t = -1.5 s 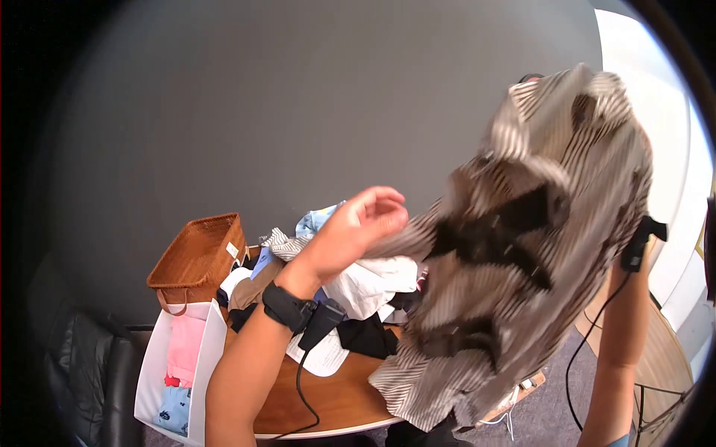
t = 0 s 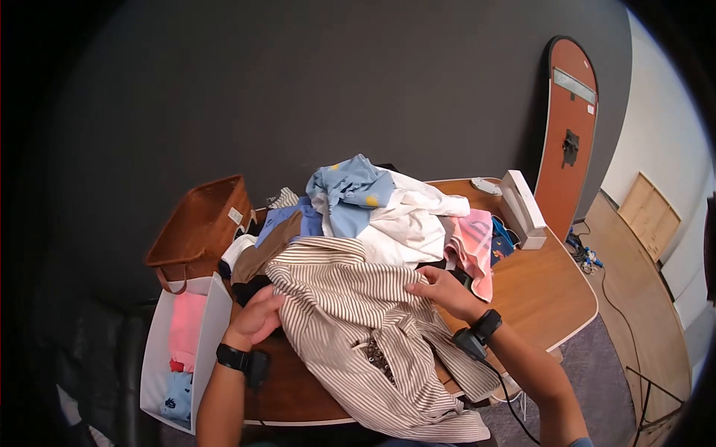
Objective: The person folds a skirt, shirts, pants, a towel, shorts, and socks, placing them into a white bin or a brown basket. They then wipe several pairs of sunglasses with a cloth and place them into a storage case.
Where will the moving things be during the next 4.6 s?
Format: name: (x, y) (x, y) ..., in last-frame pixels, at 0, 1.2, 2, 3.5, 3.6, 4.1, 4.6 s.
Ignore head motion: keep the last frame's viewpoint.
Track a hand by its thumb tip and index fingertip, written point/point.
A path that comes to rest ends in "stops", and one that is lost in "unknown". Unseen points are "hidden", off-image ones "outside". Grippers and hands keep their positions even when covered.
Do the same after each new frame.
brown and white striped shirt: (369, 330) (353, 342) (384, 164) (433, 191) (425, 189) (407, 173) (435, 207)
left hand: (282, 295)/(296, 280) (271, 304)/(278, 285) outside (338, 230)/(360, 180) (315, 232)/(315, 194) (489, 309)/(436, 259) (350, 335)/(304, 306)
right hand: (408, 290)/(409, 284) (361, 281)/(352, 272) outside outside unknown

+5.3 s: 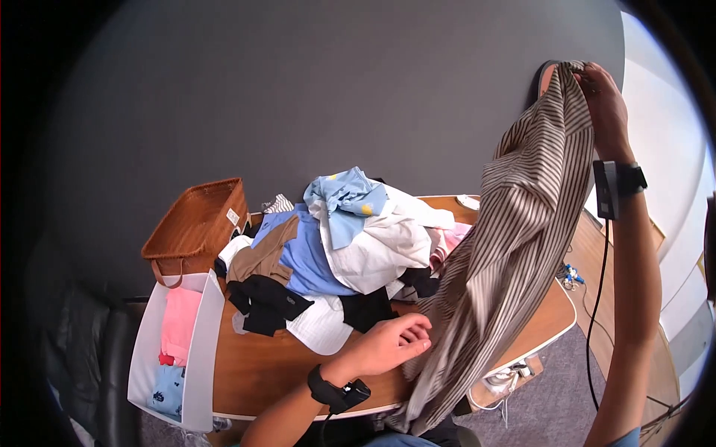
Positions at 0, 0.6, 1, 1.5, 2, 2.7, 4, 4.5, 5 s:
brown and white striped shirt: (509, 240) (468, 299) stops
light blue patterned skirt: (346, 201) (355, 190) (329, 183) (284, 335) (271, 342) (302, 359) (287, 308) (280, 311) (278, 309)
left hand: (426, 344)/(427, 330) (332, 209)/(322, 203) (279, 147)/(295, 141) (235, 302)/(244, 306) (214, 337)/(221, 336) (299, 344)/(294, 325) (265, 320)/(256, 318) (280, 300)/(289, 300) (328, 335)/(313, 325)
right hand: (594, 70)/(584, 62) (447, 327)/(439, 314) (420, 291)/(421, 249) (344, 354)/(337, 340) (350, 327)/(351, 328) (345, 358)/(341, 348) (401, 297)/(398, 288) (398, 303)/(378, 291) (345, 330)/(323, 303)

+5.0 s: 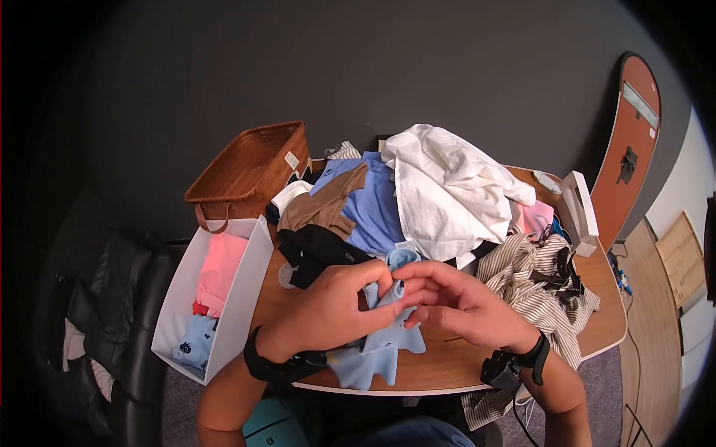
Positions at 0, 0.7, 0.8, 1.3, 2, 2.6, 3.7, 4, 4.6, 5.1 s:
light blue patterned skirt: (378, 330) (389, 325) (393, 337) (387, 337) (316, 340) (183, 333) (188, 337) stops
small brown printed T-shirt: (323, 203) (323, 203) (323, 203) (323, 203) (323, 203) (323, 203) (323, 203) (323, 203) (320, 195) (369, 306)
left hand: (395, 314)/(380, 300) (366, 333)/(378, 302) (372, 342)/(385, 317) (340, 336)/(346, 328) (283, 314)/(285, 295) (167, 304)/(165, 293) (215, 299)/(208, 293) (298, 271)/(289, 269) (296, 167)/(300, 165) (320, 233)/(338, 230)
right hand: (419, 313)/(397, 275) (398, 313)/(380, 296) (402, 314)/(384, 303) (434, 347)/(415, 335) (357, 352)/(353, 344) (186, 334)/(180, 318) (430, 218)/(435, 175) (467, 230)/(469, 206) (413, 333)/(409, 313) (410, 309)/(402, 284)

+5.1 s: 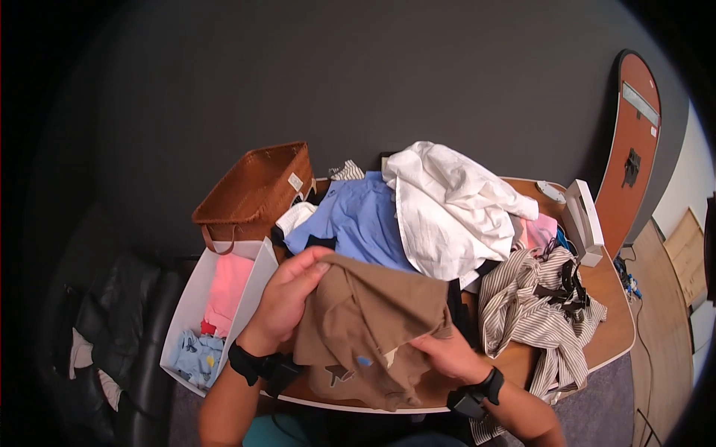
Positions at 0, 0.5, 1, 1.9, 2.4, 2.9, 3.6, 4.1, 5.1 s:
small brown printed T-shirt: (369, 330) (395, 356) (379, 367) (370, 343) (367, 327) (362, 356) (367, 348) (386, 368) (351, 373)
left hand: (320, 261)/(337, 257) (366, 355)/(352, 352) (305, 355)/(303, 350) (299, 289)/(300, 287) (283, 278)/(284, 275) (276, 364)/(283, 359) (285, 319)/(281, 311) (317, 348)/(311, 327) (327, 368)/(324, 335)
right hand: (410, 332)/(403, 307) (422, 348)/(440, 350) (449, 349)/(444, 327) (456, 330)/(458, 318) (451, 304)/(455, 296) (447, 385)/(442, 369) (453, 344)/(455, 327) (471, 354)/(469, 326) (387, 374)/(386, 340)

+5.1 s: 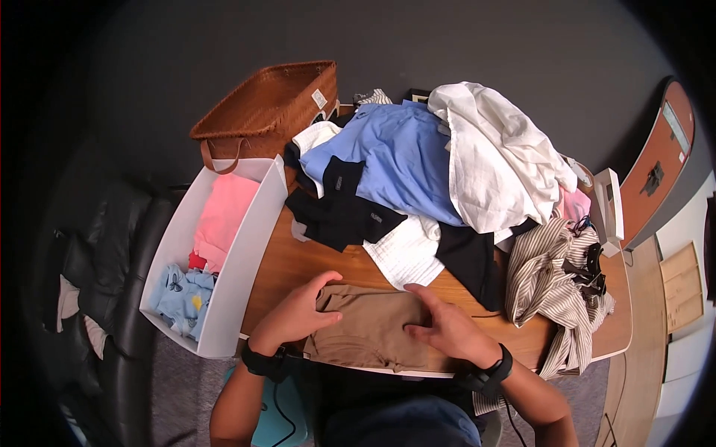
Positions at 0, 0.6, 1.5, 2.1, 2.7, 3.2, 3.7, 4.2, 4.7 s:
small brown printed T-shirt: (373, 327) (397, 330) (216, 212) (233, 192) (239, 201) stops
black sock with gray logo: (364, 217) (364, 217) (364, 217) (364, 217) (364, 217) (369, 216) (392, 211) (317, 264) (317, 264)
left hand: (340, 318)/(339, 277) (379, 323)/(364, 286) (223, 205)/(218, 166) (237, 195)/(235, 177) (256, 202)/(253, 190) (348, 213)/(342, 190) (360, 214)/(354, 204) (396, 221)/(388, 199) (481, 160)/(471, 158)
right hand: (410, 332)/(412, 290) (411, 331)/(413, 291) (392, 329)/(387, 281) (390, 329)/(381, 299) (389, 329)/(378, 311) (388, 330)/(378, 313) (390, 318)/(380, 299) (389, 319)/(379, 303) (390, 319)/(377, 305)

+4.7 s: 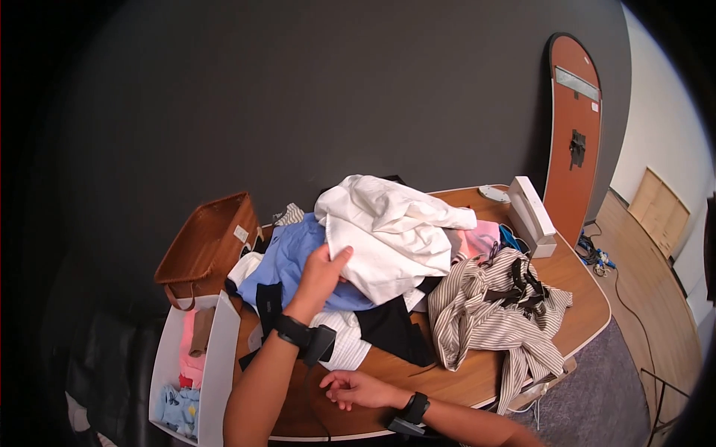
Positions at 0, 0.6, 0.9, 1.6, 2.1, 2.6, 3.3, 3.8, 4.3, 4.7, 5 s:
stained white long-sleeved shirt: (386, 232) (291, 241) (273, 275) (322, 281) (382, 337) (392, 323) (378, 274) (369, 279) (376, 275) (370, 276) (397, 318)
left hand: (354, 253)/(351, 252) (87, 286)/(99, 256) (71, 293)/(80, 270) (72, 269)/(88, 245) (220, 296)/(208, 282) (359, 421)/(365, 406) (273, 227)/(273, 224) (299, 340)/(301, 322) (266, 339)/(271, 327) (209, 304)/(214, 291) (253, 424)/(258, 408)
right hand: (330, 397)/(320, 388) (375, 327)/(369, 310) (448, 226)/(424, 235) (656, 109)/(631, 77) (485, 294)/(480, 275) (501, 361)/(501, 328) (445, 187)/(448, 167) (420, 290)/(427, 304) (444, 316)/(431, 295) (509, 278)/(505, 288) (598, 353)/(600, 358)

